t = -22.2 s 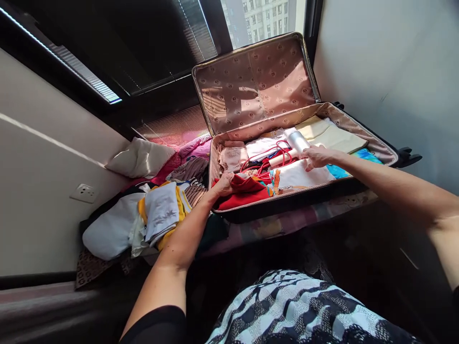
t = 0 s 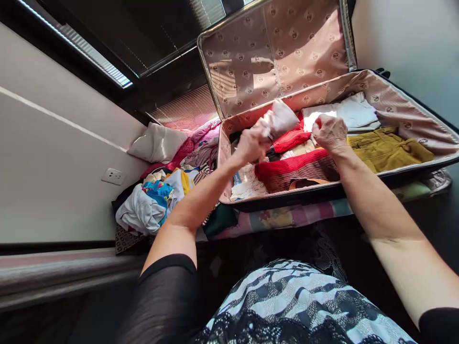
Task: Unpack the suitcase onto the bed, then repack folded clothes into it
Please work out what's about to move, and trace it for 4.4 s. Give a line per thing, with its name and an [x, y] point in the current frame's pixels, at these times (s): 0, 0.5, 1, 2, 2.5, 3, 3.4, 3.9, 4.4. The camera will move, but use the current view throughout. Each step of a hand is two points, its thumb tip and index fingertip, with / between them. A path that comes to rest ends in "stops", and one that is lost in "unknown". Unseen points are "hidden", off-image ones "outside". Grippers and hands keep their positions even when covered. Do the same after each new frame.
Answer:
pale pink satin garment: hidden [304, 167] [309, 169] [307, 168] [308, 169] [303, 167] [303, 168] [292, 173] hidden
folded white garment: [343, 115] [343, 115] [343, 115] [343, 115] [330, 114] [331, 114] [335, 112] [324, 81] [299, 173]
mustard yellow garment: [387, 151] [387, 151] [369, 156] [371, 151] [357, 149] stops
right hand: [314, 125]/[313, 126] [304, 135]/[310, 126] [345, 156]/[340, 145] [359, 163]/[360, 161] [336, 124]/[341, 121] [324, 112]/[322, 113] [343, 101]/[342, 101] [336, 51]/[357, 45] [297, 168]/[292, 159]

